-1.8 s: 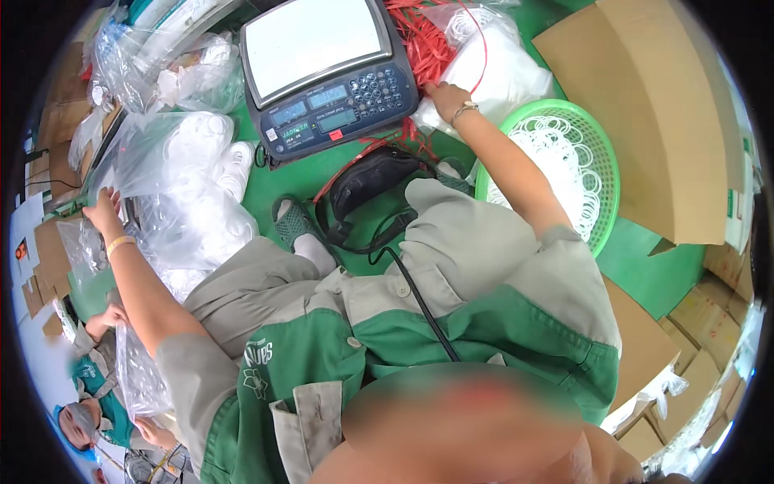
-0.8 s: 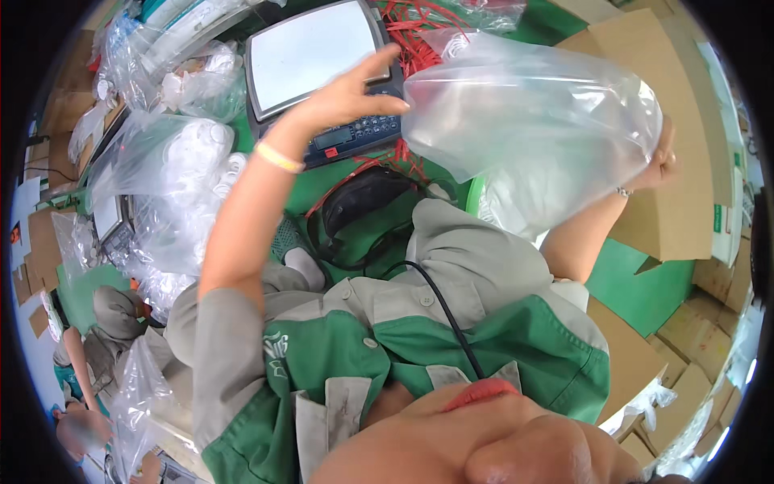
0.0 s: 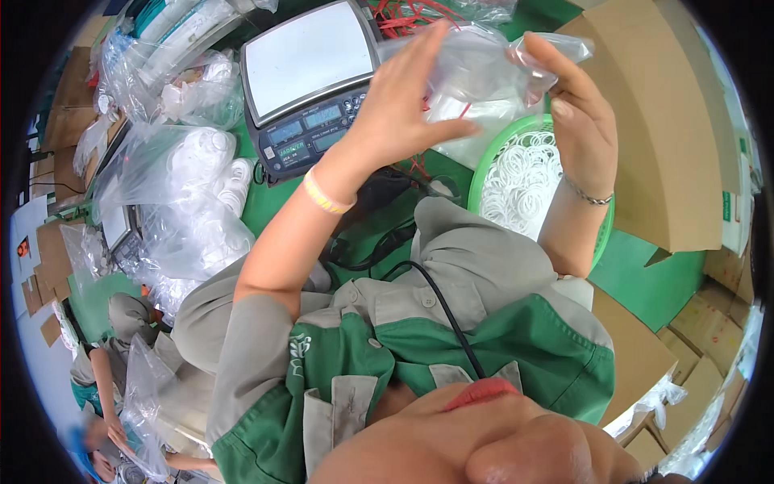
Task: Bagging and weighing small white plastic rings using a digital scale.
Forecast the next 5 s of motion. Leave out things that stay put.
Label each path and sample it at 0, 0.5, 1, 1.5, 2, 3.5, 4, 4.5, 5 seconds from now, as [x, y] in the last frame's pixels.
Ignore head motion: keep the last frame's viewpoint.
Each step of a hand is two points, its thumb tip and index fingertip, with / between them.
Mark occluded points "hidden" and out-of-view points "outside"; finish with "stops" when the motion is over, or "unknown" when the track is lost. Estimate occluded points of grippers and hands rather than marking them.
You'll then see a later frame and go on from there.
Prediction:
clear plastic bag: [478, 70] [466, 91] [466, 162] [455, 151] [452, 110] [462, 111] [474, 115] [508, 114] [478, 115]
handful of white plastic rings: hidden hidden hidden hidden hidden [504, 149] [562, 162] [613, 177] [467, 111]
left hand: [463, 101]/[446, 31] [437, 28]/[430, 36] [466, 147]/[463, 135] [426, 115]/[434, 114] [389, 96]/[409, 73] [406, 84]/[409, 64] [416, 73]/[431, 56] [468, 78]/[495, 47] [453, 132]/[476, 79]
right hand: [562, 101]/[540, 42] [578, 140]/[519, 123] [478, 132]/[479, 140] [493, 139]/[496, 124] [557, 210]/[565, 226] [485, 164]/[529, 149] [550, 179]/[567, 170] [617, 182]/[638, 169] [471, 141]/[463, 117]

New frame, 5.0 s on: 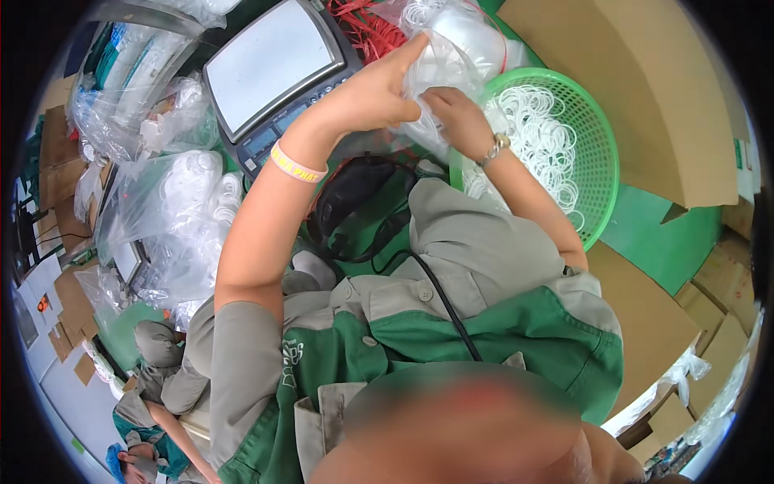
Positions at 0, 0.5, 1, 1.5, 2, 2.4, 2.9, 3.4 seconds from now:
clear plastic bag: [438, 85] [420, 79] [420, 96] [403, 98] [425, 100] [422, 94] [442, 92] [408, 98]
handful of white plastic rings: [429, 82] [410, 83] [434, 104] [421, 104] [435, 104] [423, 103] [438, 109] hidden
handful of white plastic rings: hidden hidden hidden hidden [486, 135] [500, 118] [579, 154] hidden
left hand: [407, 110]/[424, 47] [345, 70]/[369, 41] [332, 84]/[356, 64] [332, 95]/[347, 50] [353, 94]/[369, 49] [377, 85]/[398, 55] [404, 90]/[428, 33] [449, 130]/[484, 66]
right hand: [440, 113]/[426, 89] [532, 93]/[519, 80] [532, 191]/[542, 204] [521, 155]/[529, 168] [466, 150]/[505, 130] [511, 145]/[521, 130] [561, 169]/[565, 159] [449, 114]/[445, 93]

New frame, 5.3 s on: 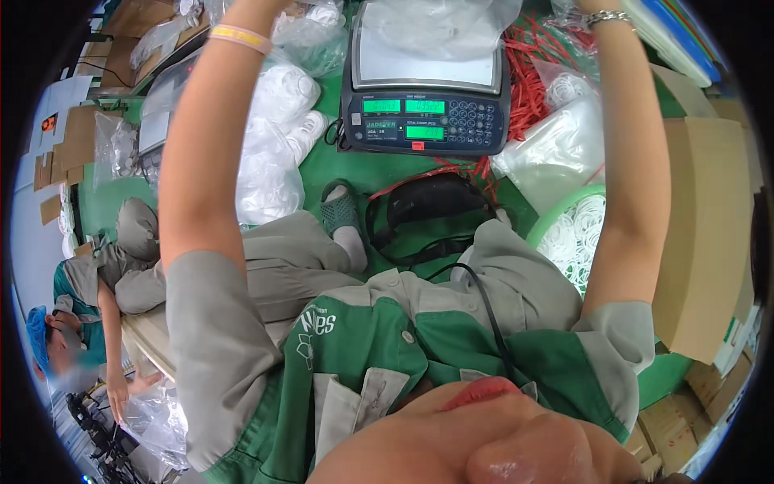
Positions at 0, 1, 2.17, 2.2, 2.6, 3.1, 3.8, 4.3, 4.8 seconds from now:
clear plastic bag: [435, 22] [439, 42] [408, 4] [409, 5] [395, 16] [396, 41] [459, 17] [453, 13] [458, 39]
small handful of white plastic rings: hidden hidden hidden hidden [568, 219] [631, 255] [480, 5] hidden hidden
left hand: outside outside outside outside [277, 51]/[266, 6] [327, 81]/[322, 18] outside outside outside
right hand: outside [547, 268]/[565, 258] [590, 221]/[604, 213] [590, 225]/[603, 216] [558, 227]/[587, 214] [621, 262]/[629, 256] outside outside outside

